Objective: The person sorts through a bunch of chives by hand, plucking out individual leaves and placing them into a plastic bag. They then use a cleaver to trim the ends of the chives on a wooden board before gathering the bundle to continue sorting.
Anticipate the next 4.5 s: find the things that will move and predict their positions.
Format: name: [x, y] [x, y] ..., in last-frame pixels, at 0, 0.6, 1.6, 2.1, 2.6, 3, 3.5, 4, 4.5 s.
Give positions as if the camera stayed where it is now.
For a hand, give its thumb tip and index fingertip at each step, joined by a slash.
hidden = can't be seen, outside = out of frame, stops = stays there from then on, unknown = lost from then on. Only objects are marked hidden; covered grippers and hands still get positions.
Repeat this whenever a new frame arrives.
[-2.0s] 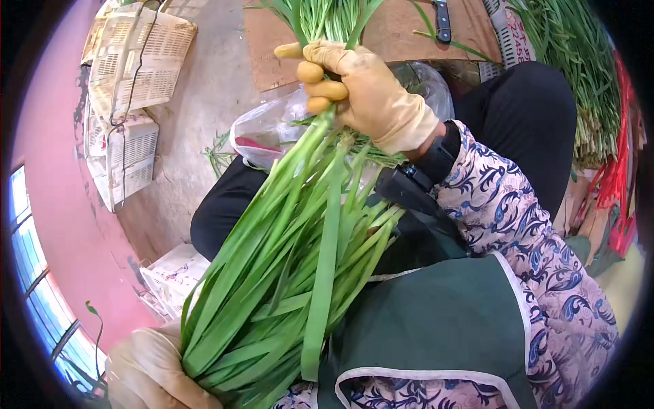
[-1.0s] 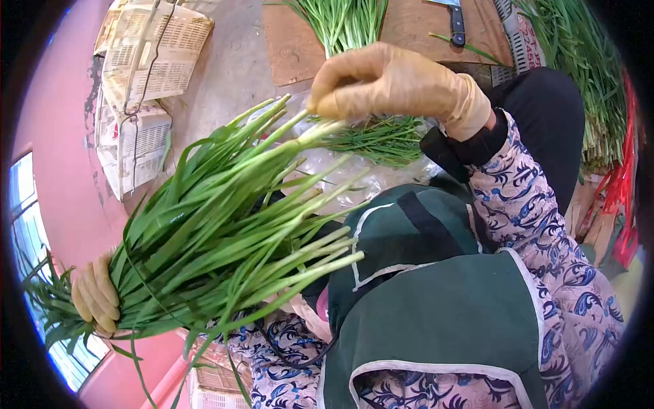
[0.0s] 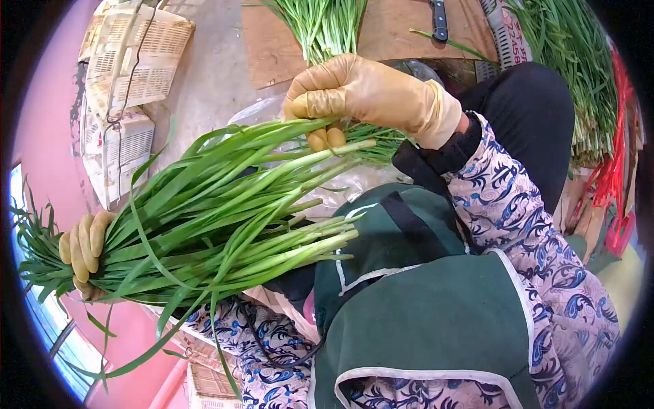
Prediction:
bunch of chives: [194, 225] [179, 215] [172, 214] [146, 170] [249, 111] [320, 50] [262, 84] [208, 104] [242, 76]
left hand: [81, 289]/[74, 266] [77, 282]/[74, 262] [97, 274]/[92, 254] [77, 169]/[81, 141] [157, 37]/outside [199, 187]/[230, 160] [193, 124]/[236, 63] [185, 113]/[208, 77] [284, 91]/[263, 71]
right hand: [289, 110]/[288, 128] [307, 125]/[294, 106] [372, 220]/[342, 217] [299, 193]/[238, 71] [239, 137]/[209, 56] outside [238, 132]/[228, 55] [314, 50]/[276, 17] [196, 85]/[200, 32]

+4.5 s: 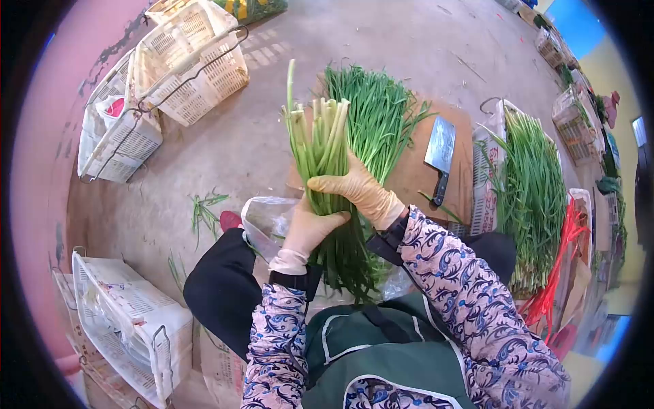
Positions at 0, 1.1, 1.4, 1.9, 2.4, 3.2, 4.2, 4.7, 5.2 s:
bunch of chives: [329, 189] [366, 212] [370, 210] [361, 207] [355, 213] [354, 229] [372, 263] [396, 261] [386, 266]
left hand: [347, 215]/[331, 188] [353, 179]/[348, 175] [351, 191]/[340, 172] [352, 171]/[341, 160] [333, 163]/[333, 156] [374, 207]/[347, 169] [388, 275]/[385, 231] [399, 248]/[398, 218] [354, 224]/[378, 219]
right hand: [314, 182]/[320, 133] [376, 183]/[357, 176] [379, 180]/[361, 174] [361, 190]/[356, 167] [345, 211]/[342, 178] [344, 225]/[340, 181] [358, 250]/[353, 232] [401, 216]/[395, 205] [375, 227]/[372, 220]

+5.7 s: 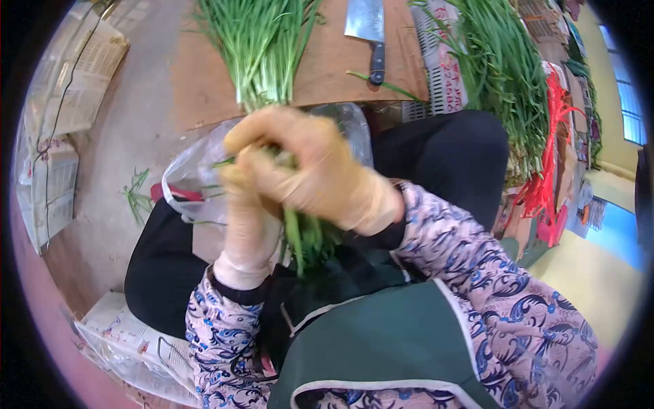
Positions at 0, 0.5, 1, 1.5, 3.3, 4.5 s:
bunch of chives: [298, 215] [304, 217] [324, 219] [341, 247] [365, 278] [386, 317]
left hand: [245, 181]/[275, 130] [355, 246]/[324, 174] [359, 236]/[336, 173] [357, 266]/[365, 211] [371, 246]/[313, 80] [359, 375]/[375, 179]
right hand: [254, 158]/[241, 146] [264, 179]/[243, 168] [276, 198]/[251, 170] [300, 232]/[275, 216] unknown

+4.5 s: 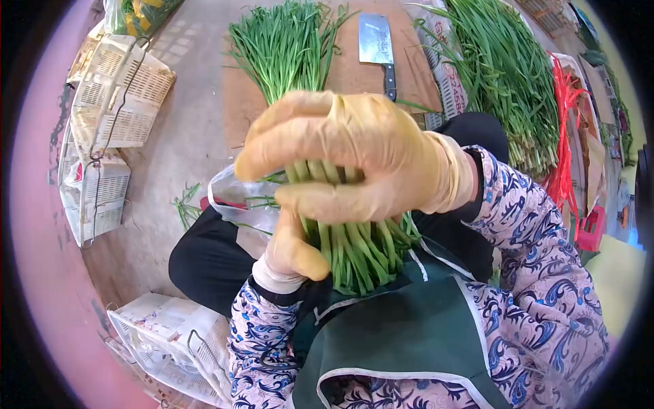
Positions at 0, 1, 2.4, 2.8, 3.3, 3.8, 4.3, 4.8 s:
bunch of chives: [347, 225] [244, 348] [369, 14] [355, 37] [316, 53] [296, 49] [310, 61] [292, 50]
left hand: [338, 275]/[359, 171] [301, 364]/[270, 306] [391, 9]/outside [381, 42]/[365, 21] [290, 30]/[298, 25] [264, 34]/[274, 26] [324, 112]/[329, 114] [338, 76]/[340, 49]
right hand: [292, 199]/[268, 172] [330, 216]/[321, 306] [357, 19]/outside [329, 68]/[324, 39] [343, 84]/[329, 22] [348, 89]/[340, 35] [364, 77]/[359, 61] [362, 65]/[370, 48]

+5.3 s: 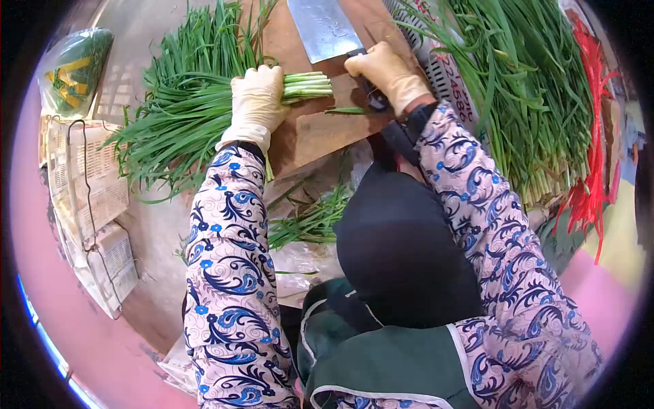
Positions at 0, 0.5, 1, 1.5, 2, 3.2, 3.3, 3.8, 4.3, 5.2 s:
bunch of chives: [220, 110] [216, 115] [209, 118] [214, 120] [218, 113] [196, 91] [166, 100] [155, 272] [169, 291] [165, 305]
cleaver with black handle: [332, 39] [324, 65] [315, 79] [316, 76] [297, 52] [367, 45] [367, 26] outside [345, 24] [345, 24]
pile of cut chive ends: hidden hidden hidden hidden [314, 64] [314, 64] [314, 64] [314, 64] [313, 83] [316, 211]
left hand: [284, 100]/[277, 79] [273, 77]/[270, 69] [272, 68]/[272, 69] [274, 67]/[274, 67] [276, 71]/[277, 70] [222, 70]/[205, 47] [176, 81]/[156, 57] [89, 316]/[78, 283] [117, 320]/[116, 300] [135, 322]/[125, 298]
right hand: [347, 69]/[360, 71] [362, 118]/[360, 87] [350, 126]/[352, 101] [344, 123]/[355, 109] [319, 100]/[331, 87] [382, 88]/[389, 63] [379, 62]/[384, 37] [356, 25]/[356, 12] [290, 58]/[288, 52] [307, 50]/[303, 32]

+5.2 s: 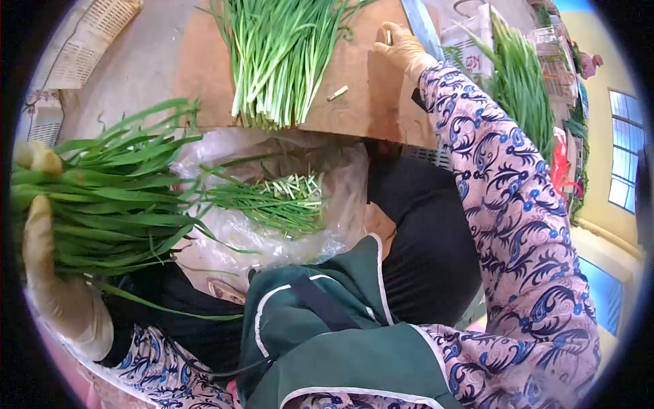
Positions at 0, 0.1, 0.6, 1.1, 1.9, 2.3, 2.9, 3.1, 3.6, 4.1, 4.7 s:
bunch of chives: [97, 204] [110, 199] [114, 198] [87, 250] [100, 230] [129, 201] [130, 221] [108, 229] [65, 247] [266, 389] outside
clear plastic bag: [271, 199] [271, 199] [271, 199] [271, 199] [279, 195] [275, 197] [277, 208] [282, 209] [273, 201] stops
left hand: [39, 210]/[42, 158] [40, 202]/[46, 155] [34, 194]/[41, 147] [38, 202]/[27, 166] [30, 257]/[30, 207] unknown
right hand: [379, 44]/[385, 29] [369, 62]/[370, 54] [434, 128]/[424, 112] [301, 184]/[298, 172] [325, 173]/[326, 169] [318, 139]/[318, 130] [270, 291]/[264, 290] [268, 247]/[267, 242] outside unknown

